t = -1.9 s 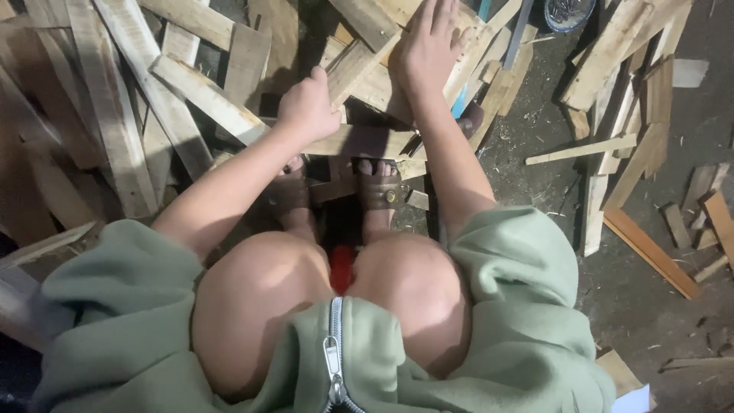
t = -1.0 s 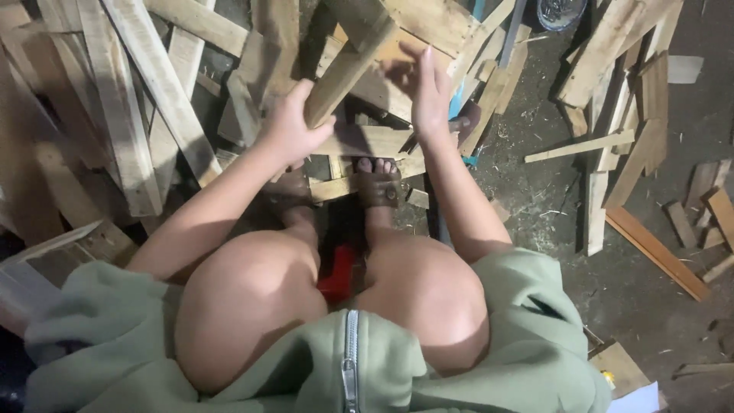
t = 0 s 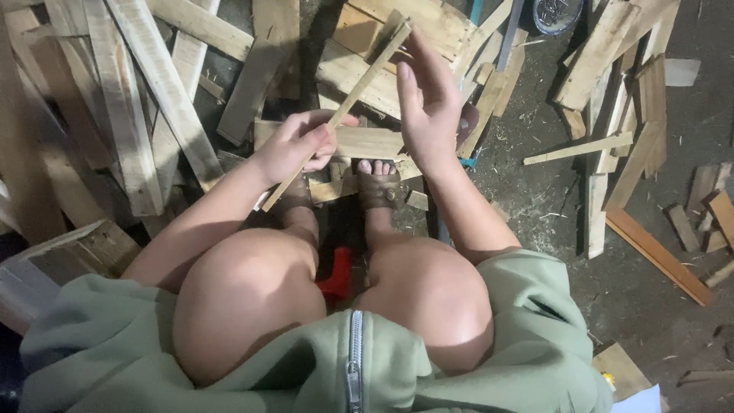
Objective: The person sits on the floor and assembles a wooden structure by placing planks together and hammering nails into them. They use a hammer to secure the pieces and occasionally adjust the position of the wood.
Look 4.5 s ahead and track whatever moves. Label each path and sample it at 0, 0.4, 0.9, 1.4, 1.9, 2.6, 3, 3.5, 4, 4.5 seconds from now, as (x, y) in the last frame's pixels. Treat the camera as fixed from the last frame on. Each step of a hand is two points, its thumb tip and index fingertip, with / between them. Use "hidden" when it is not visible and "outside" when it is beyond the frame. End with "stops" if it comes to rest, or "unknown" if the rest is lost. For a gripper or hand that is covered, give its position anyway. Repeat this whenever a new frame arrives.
U-shaped wooden plank frame: (361, 83) (372, 79) (371, 78) (375, 58) (373, 65) (362, 49) (377, 55) (377, 53) (381, 49) (382, 46)
left hand: (332, 127)/(356, 122) (337, 145)/(347, 123) (342, 149)/(343, 119) (355, 104)/(345, 71) (321, 97)/outside (299, 115)/(261, 83) (305, 117)/(279, 89) (304, 90)/(298, 93) (314, 77)/(308, 78) (311, 69)/(302, 70)
right hand: (397, 70)/(412, 29) (409, 76)/(412, 61) (415, 76)/(416, 60) (384, 72)/(380, 85) (418, 42)/(409, 30) (444, 108)/(477, 77) (430, 147)/(467, 101) (410, 129)/(449, 97) (416, 122)/(457, 97) (415, 122)/(451, 92)

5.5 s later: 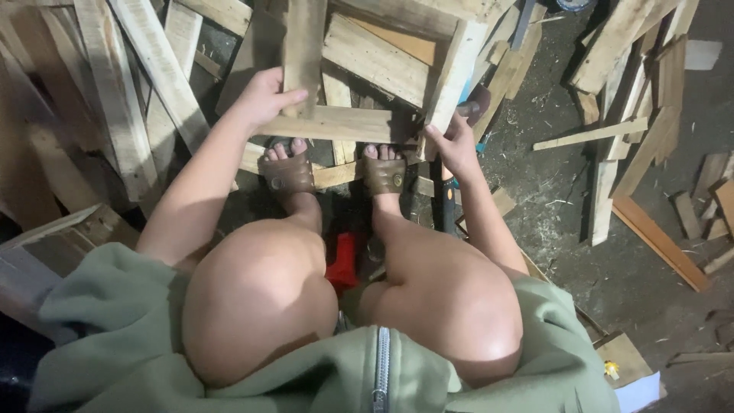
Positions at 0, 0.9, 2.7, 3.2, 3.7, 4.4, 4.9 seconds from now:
U-shaped wooden plank frame: (392, 21) (419, 5) (425, 58) (405, 35) (407, 44) (413, 42) (408, 38)
left hand: (301, 97)/(302, 84) (321, 86)/(298, 86) outside/(375, 5) unknown
right hand: (428, 130)/(435, 110) (432, 99)/(434, 91) (516, 59)/(510, 50) (528, 39)/(524, 31) (526, 48)/(518, 41) (528, 50)/(540, 30) (489, 77)/(496, 61)

